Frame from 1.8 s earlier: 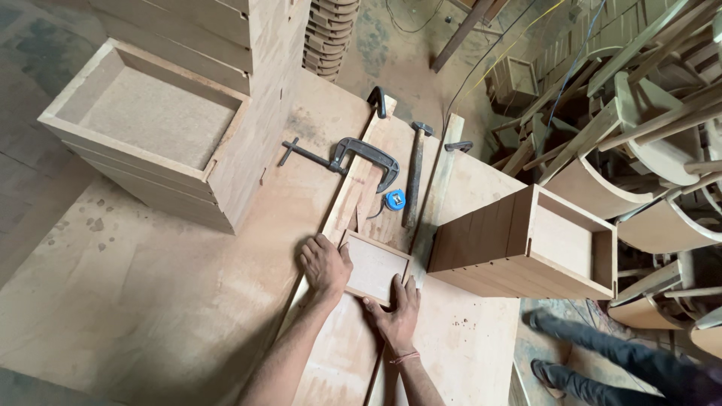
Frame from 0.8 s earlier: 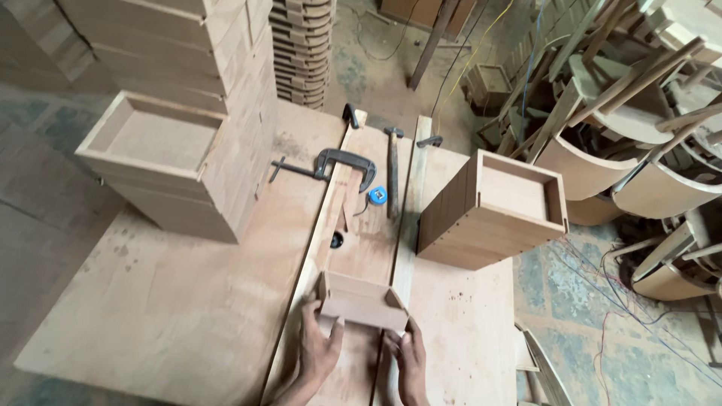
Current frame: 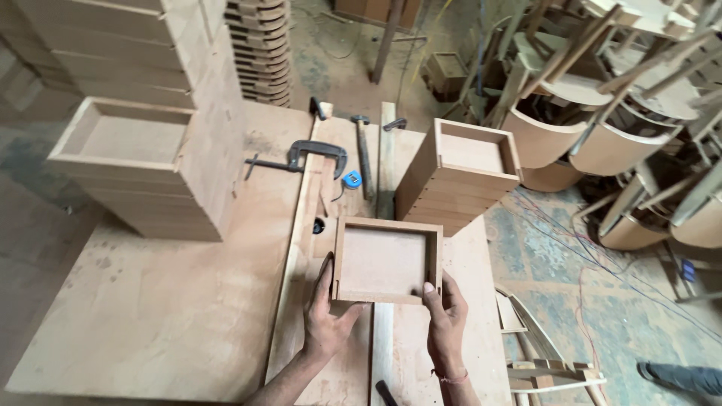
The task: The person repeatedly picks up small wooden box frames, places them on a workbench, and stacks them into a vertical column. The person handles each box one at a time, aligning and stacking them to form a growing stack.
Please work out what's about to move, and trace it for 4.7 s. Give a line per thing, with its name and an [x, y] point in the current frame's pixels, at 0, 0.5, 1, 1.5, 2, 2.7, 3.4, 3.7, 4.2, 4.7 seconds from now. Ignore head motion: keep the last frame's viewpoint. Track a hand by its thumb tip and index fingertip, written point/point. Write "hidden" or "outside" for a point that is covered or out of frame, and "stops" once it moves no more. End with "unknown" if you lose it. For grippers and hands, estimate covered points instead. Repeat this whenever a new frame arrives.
shallow wooden box: [387, 261] [446, 205] [483, 142] [481, 141] [487, 140] stops
shallow wooden box: [126, 135] [126, 135] [126, 135] [126, 135] [126, 135] [170, 183] [332, 308] [340, 298] [338, 291] [339, 263]
left hand: [366, 303]/[329, 260] [431, 239]/[394, 189] [479, 168]/[443, 127] [473, 170]/[439, 129] [448, 175]/[419, 131] [226, 217]/[206, 206] [309, 308]/[289, 276] [303, 292]/[296, 265] [303, 283]/[298, 261] [304, 249]/[281, 228]
right hand: [427, 286]/[430, 268] [495, 227]/[499, 205] [531, 153]/[527, 144] [529, 147]/[529, 141] [545, 148]/[540, 144] [384, 276]/[392, 247] [361, 308]/[371, 294] [367, 292]/[376, 283] [344, 312]/[365, 283] [341, 284]/[362, 257]

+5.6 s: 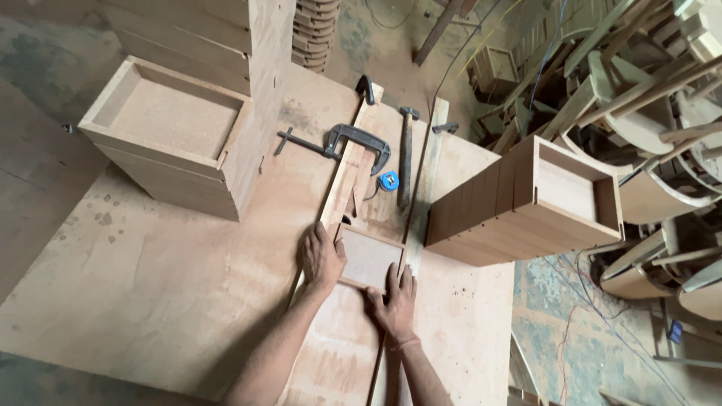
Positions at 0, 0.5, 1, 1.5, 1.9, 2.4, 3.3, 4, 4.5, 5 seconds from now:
shallow wooden box: [369, 259] [370, 253] [373, 247] [375, 246] [380, 252] [374, 295] [453, 309] [596, 182] [588, 181] [597, 181]
left hand: [343, 235]/[317, 213] [344, 231]/[316, 214] [346, 226]/[322, 220] [349, 222]/[323, 215] [357, 226]/[355, 214] [355, 300]/[333, 277] [422, 361]/[389, 308] [587, 221]/[569, 171] [583, 223]/[558, 176] [321, 195]/[285, 146]
right hand: [369, 286]/[395, 260] [370, 281]/[396, 256] [372, 273]/[398, 248] [373, 270]/[401, 245] [397, 241]/[420, 227] [424, 312]/[426, 298] [503, 371]/[523, 332] [675, 217]/[668, 195] [676, 217]/[662, 197] [597, 343]/[591, 325]

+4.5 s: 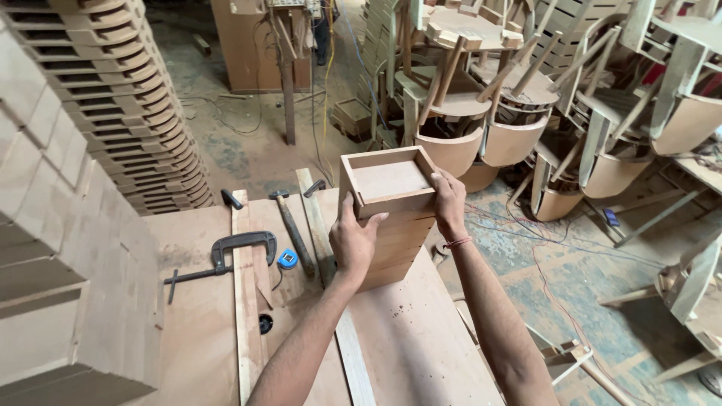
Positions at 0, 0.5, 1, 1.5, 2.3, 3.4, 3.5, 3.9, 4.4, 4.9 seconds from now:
shallow wooden box: [32, 336] [32, 336] [69, 364] outside outside [295, 339] [295, 338] [294, 335] [292, 327] [291, 325]
left hand: [384, 216]/[350, 194] [168, 327]/[96, 313] outside outside outside [246, 345]/[208, 338] [245, 342]/[208, 336] [245, 340]/[211, 337] [246, 332]/[222, 339] [247, 328]/[225, 328]
right hand: [437, 174]/[428, 165] [461, 290]/[454, 279] outside outside [331, 401]/[340, 381] [290, 372]/[308, 330] [290, 370]/[307, 328] [287, 365]/[306, 324] [287, 355]/[304, 316] [289, 351]/[307, 311]

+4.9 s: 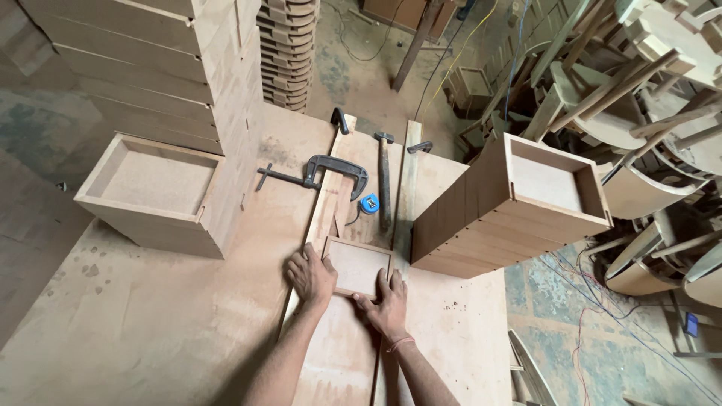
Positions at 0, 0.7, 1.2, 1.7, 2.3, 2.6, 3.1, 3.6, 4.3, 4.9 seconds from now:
shallow wooden box: [357, 268] [361, 301] [355, 338] [418, 324] [573, 160] [562, 170] [567, 172] [576, 168] stops
shallow wooden box: [152, 179] [152, 179] [152, 179] [152, 179] [152, 179] [152, 179] [152, 179] [152, 179] [273, 319] [336, 381]
left hand: [328, 254]/[310, 243] [333, 298]/[316, 280] [328, 380]/[312, 342] [387, 383]/[351, 326] [563, 205]/[526, 146] [556, 210]/[518, 158] [553, 217]/[521, 160] [228, 234]/[182, 190] outside/[284, 384] [314, 394]/[278, 348]
right hand: [353, 293]/[383, 267] [393, 328]/[414, 302] [392, 362]/[400, 339] [475, 381]/[499, 345] [642, 192]/[652, 165] [636, 196]/[638, 173] [667, 197]/[666, 184] [557, 379]/[557, 359] outside [377, 394]/[387, 374]

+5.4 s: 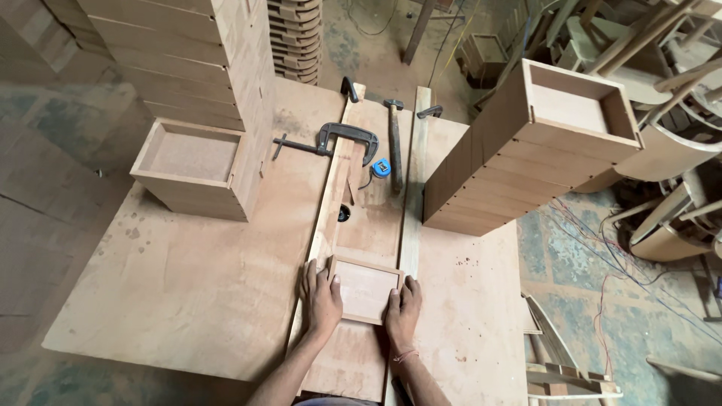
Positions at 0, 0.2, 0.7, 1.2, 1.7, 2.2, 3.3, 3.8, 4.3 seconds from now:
shallow wooden box: [364, 291] [365, 289] [365, 288] [364, 288] [361, 287] [362, 288] [367, 244] [367, 237] [369, 237]
left hand: [339, 273]/[328, 259] [338, 270]/[327, 262] [332, 266]/[323, 261] [329, 267]/[321, 263] [328, 271]/[304, 251] [328, 268]/[304, 247] [334, 228]/[304, 212] [334, 219]/[305, 212] [335, 210]/[306, 198]
right hand: [395, 287]/[401, 276] [395, 286]/[399, 275] [395, 284]/[397, 275] [392, 284]/[394, 276] [359, 311]/[383, 283] [350, 317]/[383, 277] [356, 274]/[386, 239] [355, 264]/[384, 228] [356, 264]/[383, 229]

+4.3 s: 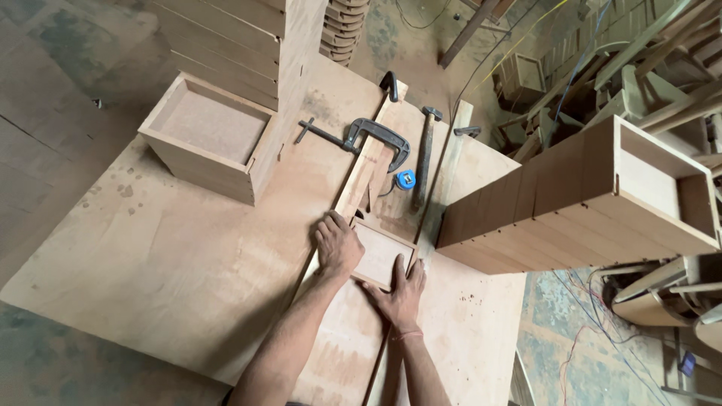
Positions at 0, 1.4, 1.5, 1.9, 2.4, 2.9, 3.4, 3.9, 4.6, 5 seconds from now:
shallow wooden box: [381, 255] [387, 242] [388, 240] [390, 237] [391, 235] [389, 240] [383, 272] [371, 304] [430, 340] [561, 341]
left hand: [357, 224]/[328, 203] [365, 214]/[337, 196] [365, 213]/[339, 195] [364, 211]/[341, 194] [365, 211]/[344, 198] [370, 211]/[353, 187] [358, 282]/[350, 256] [357, 326]/[330, 284] [393, 381]/[359, 309] [501, 376]/[485, 305]
right hand: [364, 284]/[402, 254] [372, 271]/[409, 242] [373, 270]/[409, 241] [373, 267]/[409, 237] [375, 267]/[410, 237] [396, 214]/[405, 215] [383, 297]/[405, 282] [368, 321]/[386, 317] [414, 395]/[437, 394] [533, 386]/[566, 397]

